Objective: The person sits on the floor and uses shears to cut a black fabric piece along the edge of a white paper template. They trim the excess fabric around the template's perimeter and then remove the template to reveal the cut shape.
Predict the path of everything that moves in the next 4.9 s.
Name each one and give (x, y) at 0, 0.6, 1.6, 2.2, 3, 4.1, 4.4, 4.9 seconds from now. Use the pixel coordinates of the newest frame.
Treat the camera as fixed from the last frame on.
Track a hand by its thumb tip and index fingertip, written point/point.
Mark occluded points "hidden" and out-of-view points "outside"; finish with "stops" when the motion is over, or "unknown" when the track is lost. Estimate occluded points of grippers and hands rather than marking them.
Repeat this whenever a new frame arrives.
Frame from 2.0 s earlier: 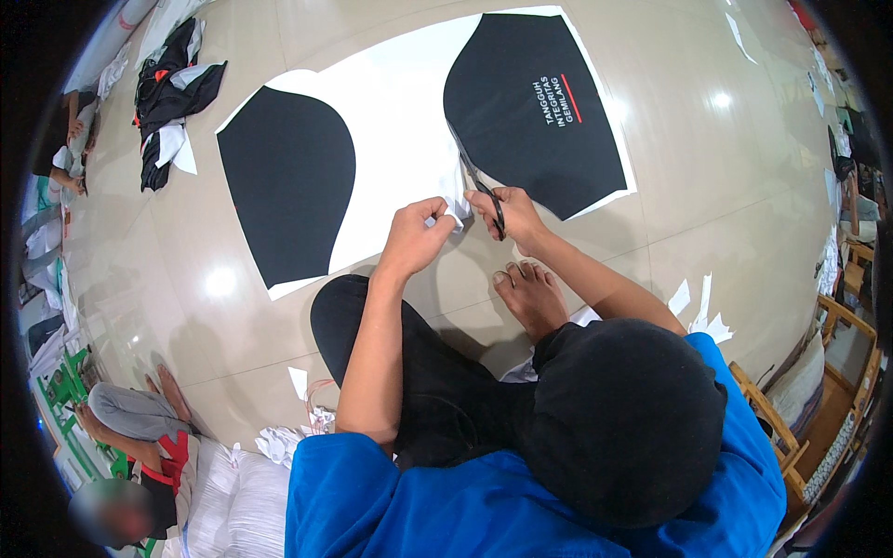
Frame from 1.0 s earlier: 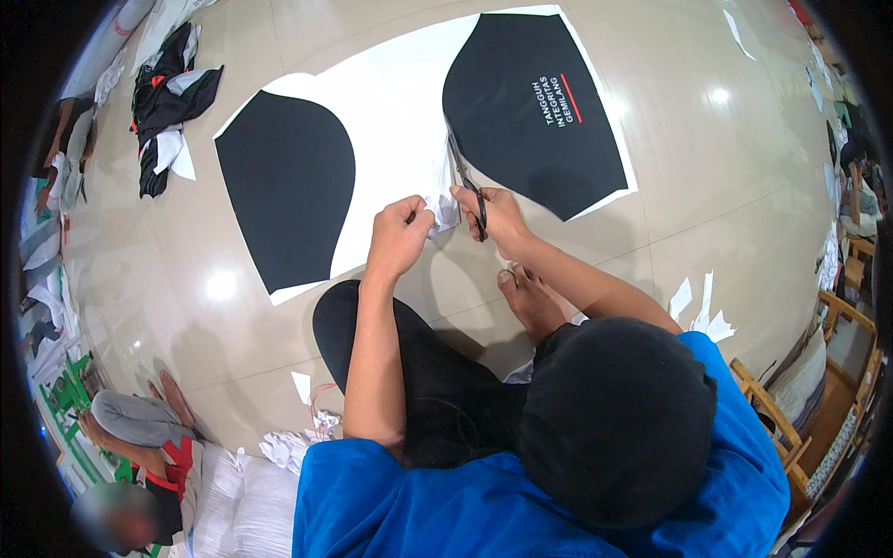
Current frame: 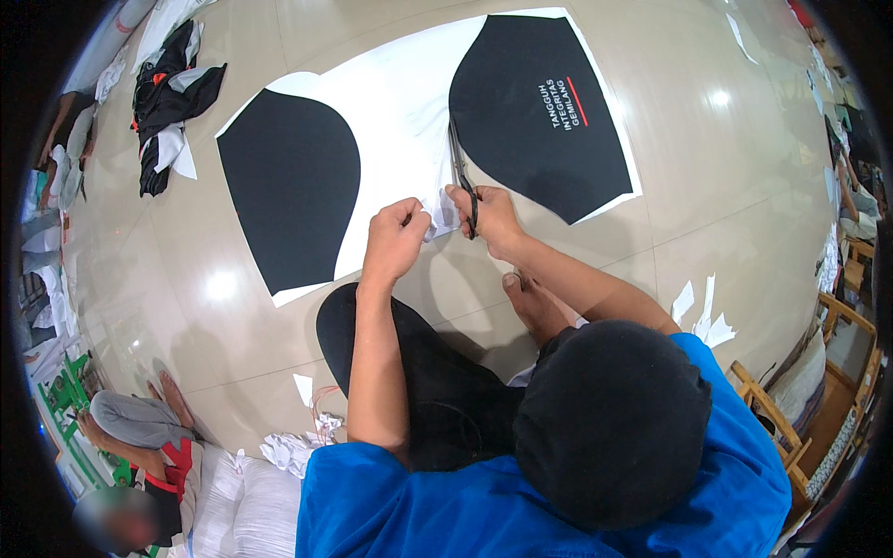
black metal shears: (463, 179) (457, 161) (445, 147) (444, 139) (440, 140) (443, 114) (443, 108) (443, 102)
left hand: (422, 216)/(417, 231) (417, 217)/(409, 231) (388, 213)/(389, 228) (390, 214)/(391, 229) stops
right hand: (448, 187)/(462, 208) (441, 165)/(451, 187) (428, 148)/(435, 172) (428, 141)/(432, 169) (420, 138)/(425, 162) (425, 107)/(423, 133) (422, 100)/(424, 124) (427, 91)/(424, 117)

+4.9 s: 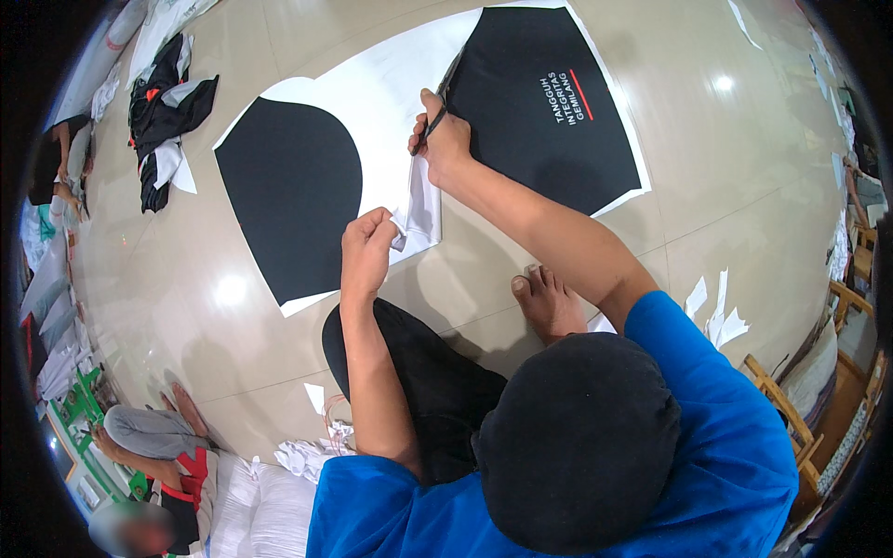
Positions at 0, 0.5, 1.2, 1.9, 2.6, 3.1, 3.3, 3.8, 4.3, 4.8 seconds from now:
black metal shears: (441, 102) (441, 95) (443, 82) (445, 77) (448, 73) (451, 69) (454, 64) (459, 59) (463, 54) (472, 44)
right hand: (423, 92)/(423, 118) (421, 83)/(422, 108) (427, 70)/(425, 95) (430, 64)/(427, 89) (431, 60)/(431, 83) (432, 58)/(434, 80) (438, 53)/(437, 75) (439, 51)/(440, 70) (443, 45)/(448, 63) (453, 40)/(454, 56)

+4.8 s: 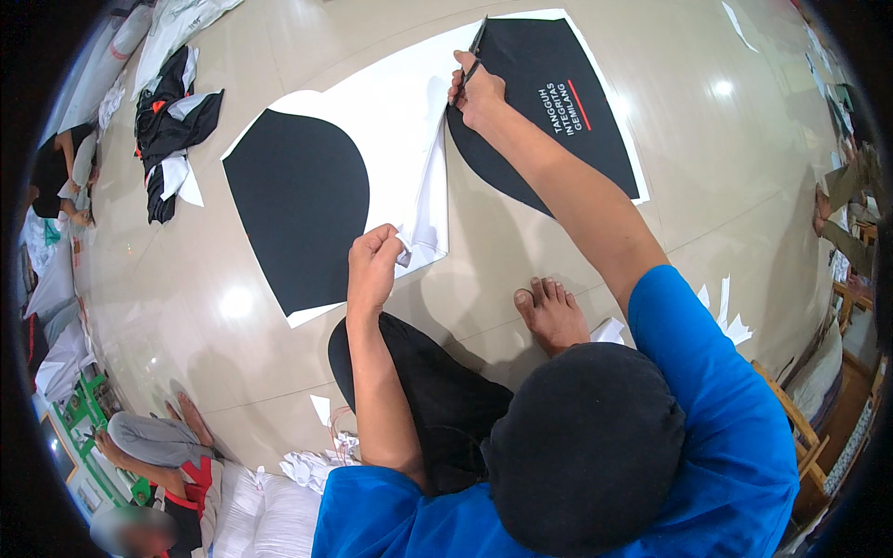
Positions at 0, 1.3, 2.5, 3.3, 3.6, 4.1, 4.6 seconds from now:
black metal shears: (473, 59) (527, 20) (634, 268) (640, 263) (649, 264) (641, 271) (642, 286)
black fabric panel with printed lettering: (540, 117) (540, 117) (552, 123) (577, 152) (594, 184) (546, 189) (575, 198)
white fabric sheet with plain black panel: (345, 186) (329, 184) stops
left hand: (396, 241)/(395, 257) (312, 231)/(327, 226) (483, 141)/(457, 113) (528, 210)/(484, 192) (543, 200)/(511, 167) (464, 191)/(431, 161) (597, 237)/(595, 213)
right hand: (454, 55)/(456, 71) (508, 36)/(519, 57) (622, 291)/(624, 302) (628, 283)/(632, 297) (635, 284)/(638, 296) (628, 292)/(631, 304) (635, 303)/(641, 317)

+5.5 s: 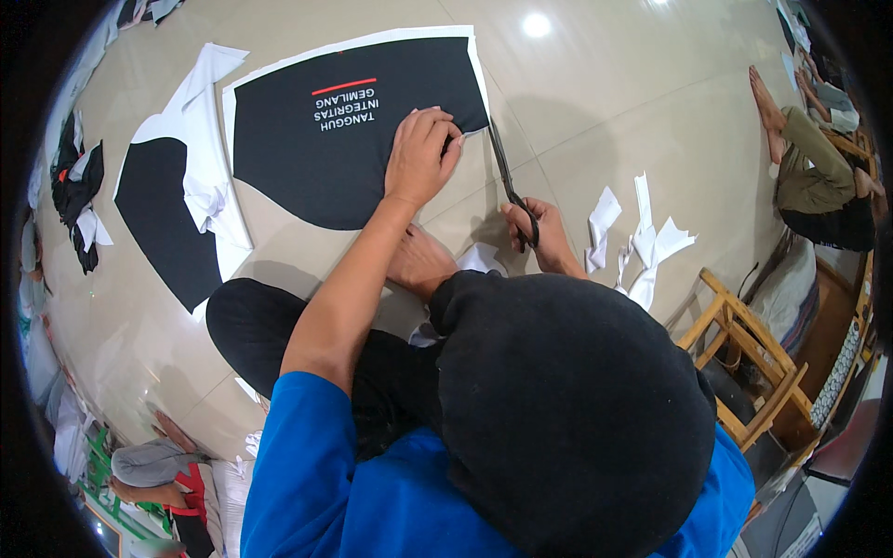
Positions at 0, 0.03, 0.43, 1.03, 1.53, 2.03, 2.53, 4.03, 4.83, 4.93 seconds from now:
black metal shears: (509, 186) (509, 184) (505, 175) (504, 175) (504, 166) (504, 168) (503, 164) (497, 139) (495, 125) (495, 126)
right hand: (503, 206)/(514, 223) (503, 204)/(513, 220) (499, 193)/(510, 210) (499, 195)/(511, 212) (498, 187)/(512, 203) (498, 189)/(512, 203) (497, 184)/(510, 201) (489, 158)/(503, 173) (486, 145)/(501, 160) (486, 146)/(502, 162)

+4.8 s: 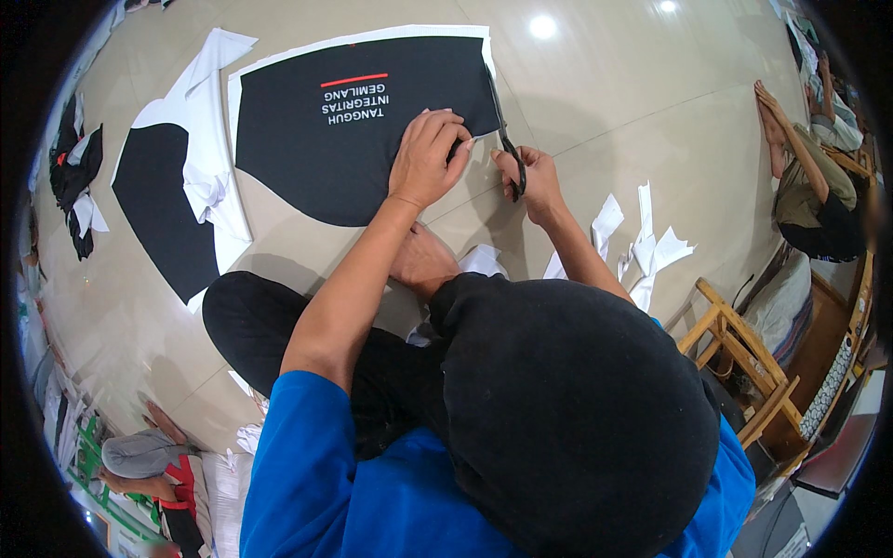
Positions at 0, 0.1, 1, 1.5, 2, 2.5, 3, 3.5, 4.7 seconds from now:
black metal shears: (504, 133) (504, 133) (502, 126) (501, 121) (496, 124) (487, 111) (478, 110) (477, 110) (478, 103)
left hand: (467, 144)/(463, 137) (467, 144)/(462, 137) (467, 144)/(462, 137) (468, 144)/(463, 138) (465, 142)/(460, 135) (458, 139)/(454, 132) (452, 133)/(448, 129) stops
right hand: (494, 152)/(508, 167) (494, 152)/(509, 169) (491, 143)/(506, 157) (488, 135)/(503, 151) (482, 136)/(495, 155) (471, 119)/(485, 144) (464, 112)/(470, 141) (461, 113)/(465, 139) (461, 101)/(469, 130)

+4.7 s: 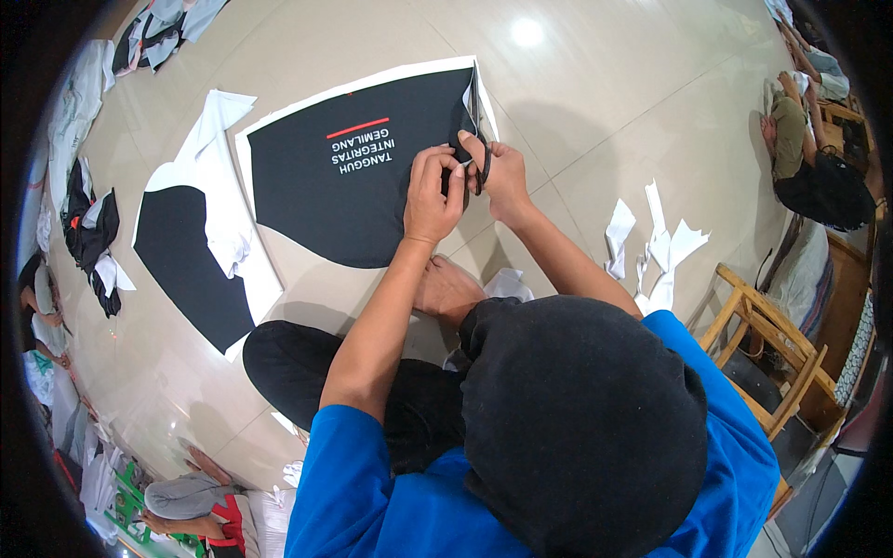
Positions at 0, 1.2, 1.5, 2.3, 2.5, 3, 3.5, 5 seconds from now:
black metal shears: (479, 133) (529, 158) (597, 193) (527, 222) (527, 231) (527, 235) (514, 245) (498, 232)
black fabric panel with printed lettering: (364, 163) (368, 166) (368, 170) (370, 122) (369, 122) (355, 131) (356, 135) (360, 144)
narrow white fabric strip: (488, 109) (514, 127) (584, 150) (598, 157) stops
left hand: (458, 167)/(453, 164) (481, 191)/(476, 182) (413, 159)/(368, 139) (377, 91)/(370, 41) (383, 103)/(344, 68) (369, 143)/(330, 109) (415, 151)/(377, 114) (394, 149)/(351, 121)
right hand: (463, 134)/(475, 160) (516, 164)/(525, 190) (585, 196)/(585, 220) (518, 249)/(533, 257) (518, 265)/(532, 270) (524, 271)/(543, 275) (513, 277)/(530, 287) (496, 262)/(512, 271)

